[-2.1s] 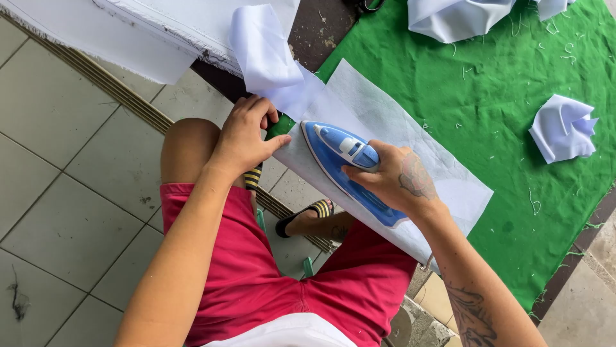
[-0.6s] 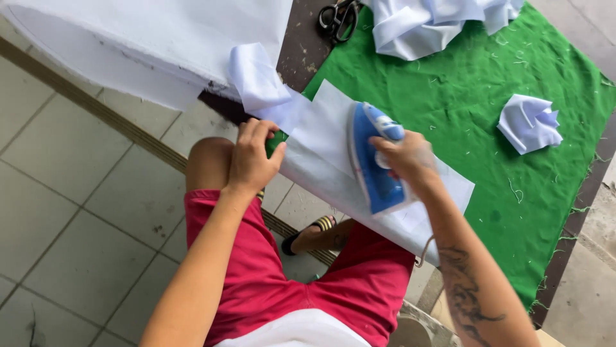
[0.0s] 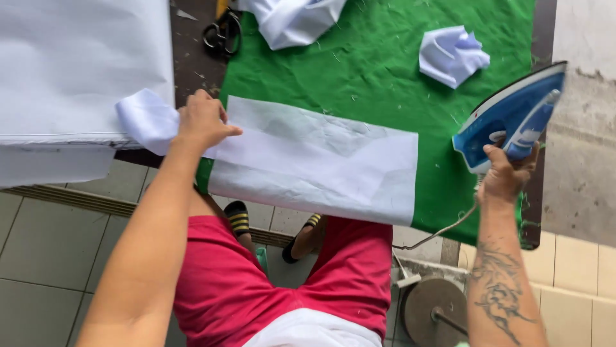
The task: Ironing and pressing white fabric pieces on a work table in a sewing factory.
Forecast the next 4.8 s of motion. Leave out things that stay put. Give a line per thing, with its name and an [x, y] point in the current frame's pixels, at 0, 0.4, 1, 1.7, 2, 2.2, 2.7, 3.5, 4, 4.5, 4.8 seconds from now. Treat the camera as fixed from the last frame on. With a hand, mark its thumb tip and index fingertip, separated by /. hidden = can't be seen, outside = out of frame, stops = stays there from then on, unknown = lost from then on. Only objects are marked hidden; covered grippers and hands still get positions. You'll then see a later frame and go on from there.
blue and white steam iron: [508, 118] [517, 159] [510, 161] stops
translucent white interfacing sheet: [316, 162] [313, 163] [341, 193] [324, 265] [302, 264] [306, 257] [345, 124] [284, 232] [287, 182] [284, 175] [283, 171]
long white fabric strip: [188, 135] [205, 135] [245, 197] [269, 261] [245, 256] [238, 245] [275, 125] [137, 236] [220, 115] [214, 113] [216, 110]
left hand: [242, 131]/[224, 125] [248, 130]/[221, 109] [236, 210]/[257, 202] [220, 330]/[240, 308] outside/[213, 302] outside/[195, 300] [190, 207]/[204, 193] unknown
right hand: [487, 148]/[518, 131] [474, 173]/[488, 175] [334, 209]/[307, 210] [285, 225]/[270, 223] [306, 223]/[297, 217] [321, 214]/[314, 205] [374, 184]/[374, 163] [434, 272]/[430, 253] [376, 177]/[382, 176] [406, 182]/[413, 176] [455, 204]/[492, 211]

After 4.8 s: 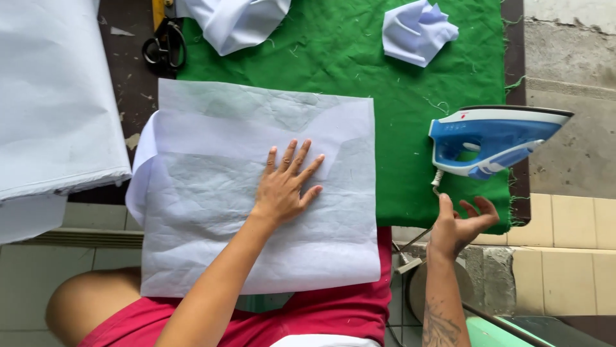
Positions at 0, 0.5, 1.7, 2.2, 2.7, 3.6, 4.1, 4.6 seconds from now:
blue and white steam iron: [492, 141] [495, 150] [484, 254] [479, 290] [465, 232] [326, 150] [320, 167] [323, 166]
translucent white interfacing sheet: [262, 185] [254, 185] [263, 175] [263, 175] [263, 175] [263, 175] [269, 175] [274, 169]
left hand: [320, 188]/[322, 155] [323, 191]/[324, 160] [495, 269]/[472, 267] [478, 310]/[469, 326] [327, 274]/[323, 260] [267, 195]/[266, 179] [116, 204]/[102, 194] [132, 201]/[118, 197]
right hand: [443, 195]/[481, 198] [522, 161]/[515, 162] outside/[513, 222] outside/[520, 264] [511, 251]/[500, 222] [331, 147]/[341, 141] [319, 168]/[331, 165] [314, 167]/[324, 165]

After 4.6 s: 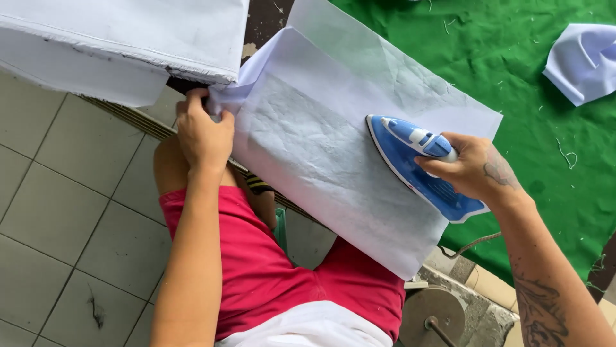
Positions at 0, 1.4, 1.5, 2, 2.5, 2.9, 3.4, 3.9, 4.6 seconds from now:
blue and white steam iron: [425, 164] [372, 122] [363, 116] [386, 143] [337, 110] [315, 94] [314, 106] [313, 79] [399, 144]
translucent white interfacing sheet: [354, 140] [362, 149] [364, 146] [361, 139] [355, 145] [359, 146] [355, 142] [354, 141] [346, 128]
long white fabric strip: [274, 60] [263, 39] stops
left hand: [219, 110]/[209, 100] [264, 89]/[268, 66] [264, 92]/[273, 67] [249, 98]/[257, 81] [225, 116]/[199, 107] [253, 121]/[218, 104] [254, 121]/[219, 103] stops
right hand: [420, 161]/[429, 164] [362, 112]/[379, 110] [353, 105]/[369, 103] [378, 133]/[392, 135] [325, 103]/[340, 101] [304, 88]/[318, 85] [304, 100]/[321, 98] [306, 71]/[323, 75] [398, 135]/[410, 146]

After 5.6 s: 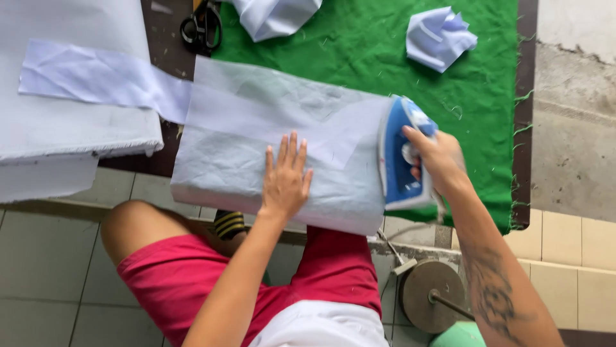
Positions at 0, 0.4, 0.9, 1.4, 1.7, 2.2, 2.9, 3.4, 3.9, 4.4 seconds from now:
blue and white steam iron: [406, 154] [495, 214] [496, 225] [440, 174] [417, 149] [420, 129] [381, 168] [343, 163] [317, 151] [324, 155]
translucent white interfacing sheet: [284, 145] [286, 141] [315, 157] [315, 160] [305, 156] [308, 156] [294, 163] [288, 162] [288, 162] [297, 162]
long white fabric strip: [183, 101] [183, 101] [183, 101] [183, 101] [183, 101] [183, 101] [183, 101] [214, 138] [209, 129] [213, 130]
left hand: [314, 173]/[309, 145] [383, 212]/[381, 202] [408, 216]/[400, 224] [373, 180]/[366, 150] [367, 177]/[361, 148] [333, 162]/[325, 132] [261, 141]/[243, 114] [193, 137]/[172, 147] [191, 130]/[192, 137] [233, 145]/[192, 147]
right hand: [408, 132]/[416, 151] [510, 204]/[513, 218] [509, 220]/[512, 231] [444, 161]/[449, 175] [420, 126]/[425, 143] [424, 99]/[431, 118] [389, 168]/[397, 165] [352, 164]/[363, 160] [321, 150]/[325, 145] [332, 155]/[336, 151]

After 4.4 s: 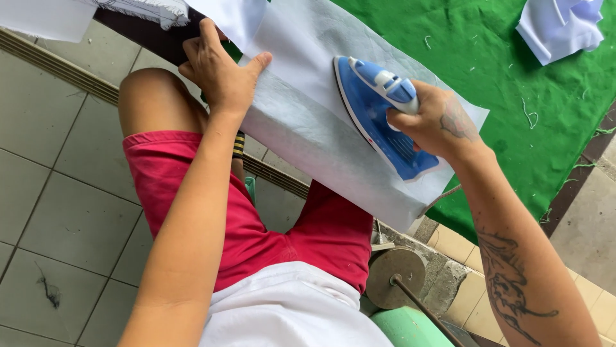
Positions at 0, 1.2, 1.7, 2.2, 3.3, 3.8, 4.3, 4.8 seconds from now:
blue and white steam iron: [383, 114] [483, 149] [567, 181] [482, 146] [419, 166] [408, 171] [416, 168] [411, 169]
translucent white interfacing sheet: [346, 111] [340, 107] [354, 107] [344, 104] [351, 109] [358, 110] [361, 110] [366, 112]
left hand: [272, 60]/[223, 41] [274, 60]/[221, 41] [267, 74]/[228, 46] [396, 144]/[402, 107] [347, 111]/[350, 73] [319, 85]/[315, 42] [312, 80]/[307, 37] [311, 78]/[303, 34]
right hand: [393, 118]/[400, 115] [493, 135]/[503, 148] [598, 154]/[592, 173] [497, 123]/[496, 147] [420, 165]/[438, 180] [412, 173]/[424, 181] [416, 169]/[425, 177] [412, 171]/[417, 169]

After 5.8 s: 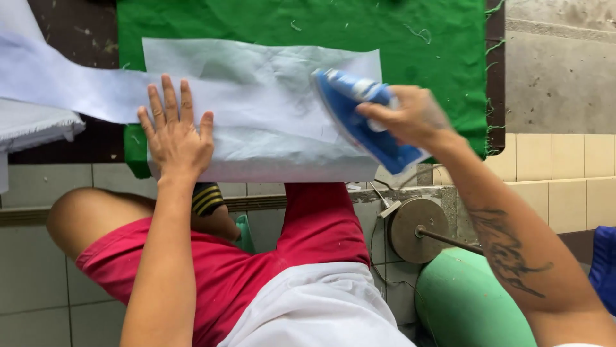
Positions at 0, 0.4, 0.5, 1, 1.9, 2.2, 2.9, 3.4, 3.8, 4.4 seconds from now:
blue and white steam iron: [366, 116] [317, 124] [300, 116] [255, 102] [289, 106] [363, 111] [266, 113] [205, 105] [204, 119] [215, 107]
translucent white interfacing sheet: [265, 111] [258, 114] [258, 114] [257, 116] [265, 125] [258, 128] [253, 134] [251, 136] [251, 130] [248, 140]
left hand: [211, 115]/[185, 84] [182, 144]/[130, 123] [164, 146]/[118, 128] [172, 138]/[149, 149] [181, 142]/[145, 144] [182, 142]/[142, 143] [254, 176]/[238, 152] [244, 176]/[233, 157] [238, 176]/[234, 166] [237, 176]/[231, 171]
right hand: [359, 113]/[377, 121] [308, 118]/[333, 119] [291, 113]/[315, 113] [239, 100]/[263, 96] [271, 86]/[301, 96] [349, 95]/[371, 107] [258, 102]/[285, 102] [184, 92]/[216, 95] [178, 105]/[213, 105] [191, 92]/[226, 94]

